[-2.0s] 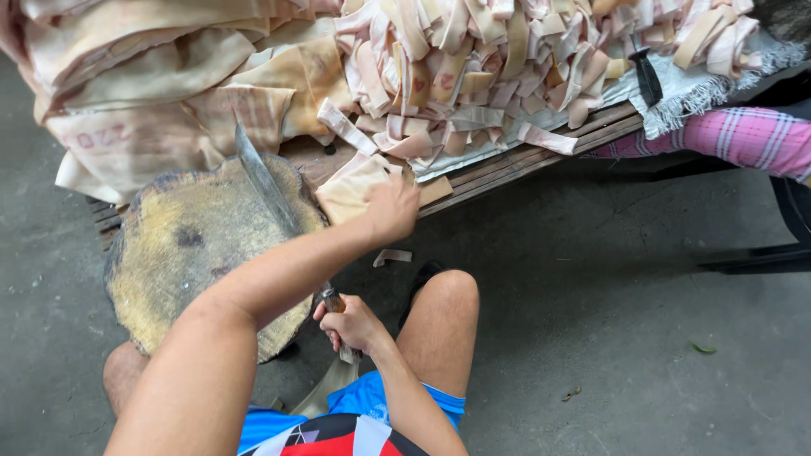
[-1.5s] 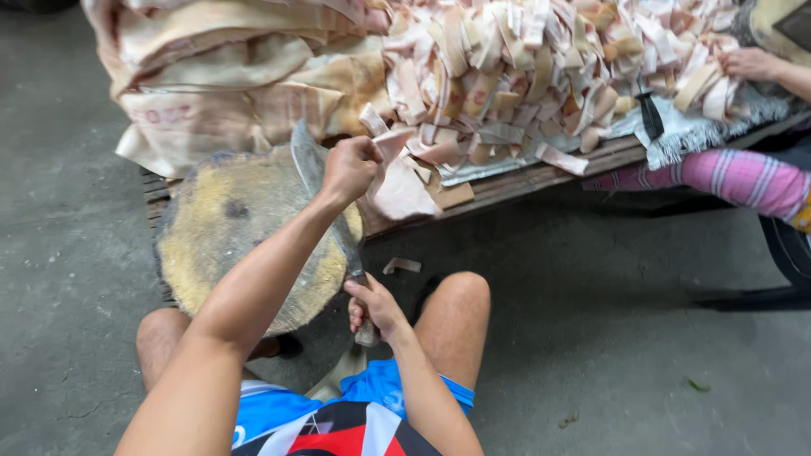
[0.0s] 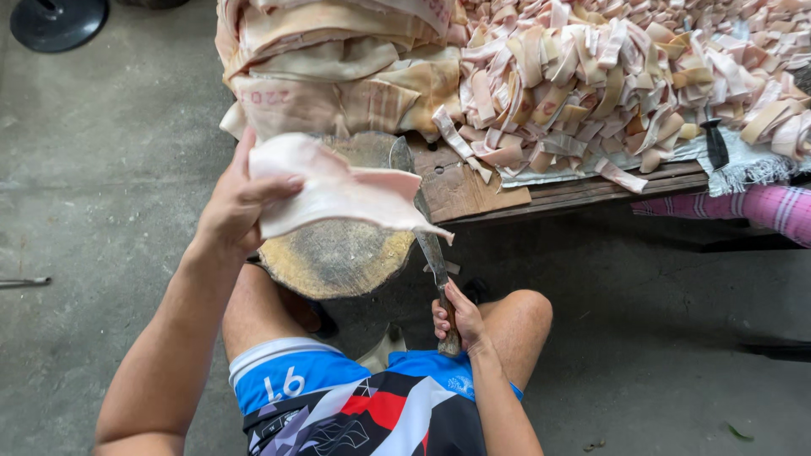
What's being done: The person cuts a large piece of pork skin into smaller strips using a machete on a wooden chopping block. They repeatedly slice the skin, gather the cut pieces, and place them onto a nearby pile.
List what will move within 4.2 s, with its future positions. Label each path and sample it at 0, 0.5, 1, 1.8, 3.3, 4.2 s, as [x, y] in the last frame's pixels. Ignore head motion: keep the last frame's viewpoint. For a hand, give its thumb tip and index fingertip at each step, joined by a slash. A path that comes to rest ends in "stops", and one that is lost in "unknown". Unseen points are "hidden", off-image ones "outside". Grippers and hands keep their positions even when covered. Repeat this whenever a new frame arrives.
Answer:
machete: [428, 241] [376, 189] [493, 129] [377, 157] [360, 204] [356, 207]
pale pink piece of pork skin: [340, 190] [320, 229] [322, 226] [315, 216] [315, 223] [323, 219]
left hand: [298, 184]/[262, 124] [249, 229]/[256, 218] [244, 225]/[254, 215] [242, 217]/[247, 211] [249, 232]/[254, 221] [262, 225]/[263, 226]
right hand: [449, 286]/[438, 270] [402, 289]/[406, 257] [419, 290]/[433, 265] [413, 288]/[419, 249] [392, 277]/[392, 247] [391, 283]/[388, 254]

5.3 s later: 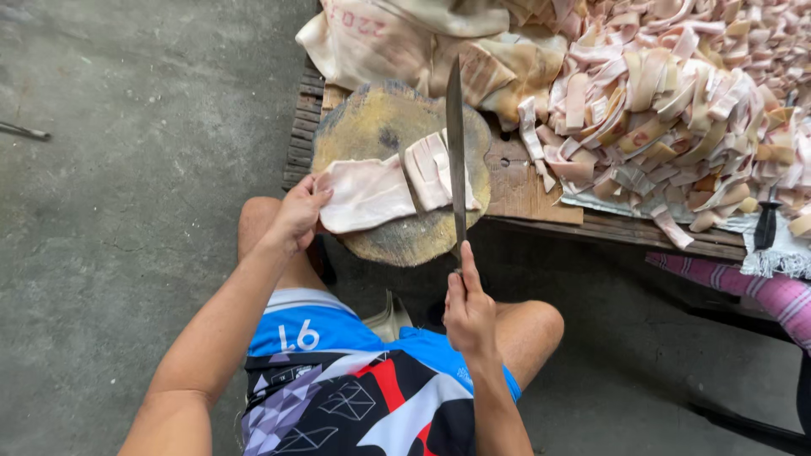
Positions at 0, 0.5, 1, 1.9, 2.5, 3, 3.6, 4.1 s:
machete: [457, 171] [403, 193] [442, 171] [474, 206] [436, 200] [441, 205] [433, 163] [415, 195]
pale pink piece of pork skin: [370, 193] [362, 193] [348, 194] [395, 211] [407, 192] [396, 225] [395, 208] [388, 204]
left hand: [331, 187]/[334, 176] [330, 184]/[334, 175] [348, 174]/[358, 162] [455, 383]/[454, 350] [386, 192]/[382, 183] [382, 203]/[380, 194] [363, 193]/[364, 185] [356, 190]/[360, 186]
right hand: [452, 279]/[468, 244] [417, 277]/[426, 246] [443, 262]/[455, 235] [464, 288]/[467, 274] [442, 290]/[447, 274] [453, 292]/[460, 271] [450, 299]/[467, 264] [434, 291]/[443, 259]

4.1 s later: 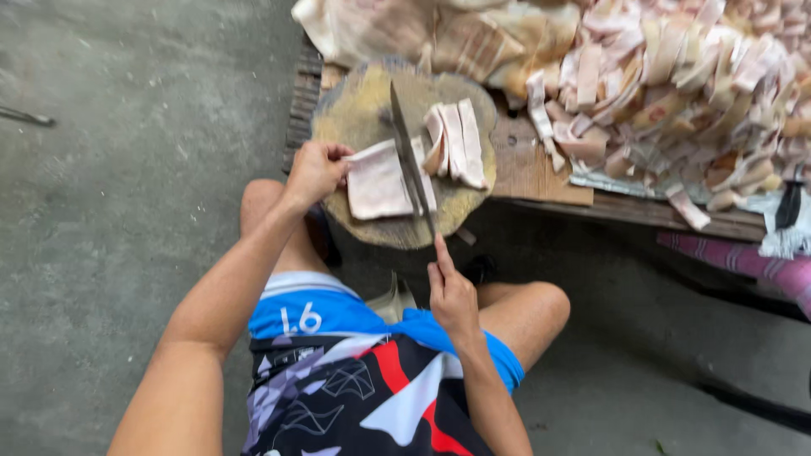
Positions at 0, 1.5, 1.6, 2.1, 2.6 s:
machete: [412, 171] [393, 166] [405, 130] [375, 169] [539, 186]
pale pink piece of pork skin: [384, 180] [375, 175] [375, 175] [375, 175] [444, 175]
left hand: [352, 166]/[356, 162] [336, 168]/[337, 159] [327, 165]/[327, 157] [338, 170]/[331, 154] [398, 191]/[472, 147]
right hand: [430, 270]/[439, 237] [415, 276]/[425, 239] [428, 285]/[444, 247] [402, 272]/[409, 239] [499, 281]/[527, 256]

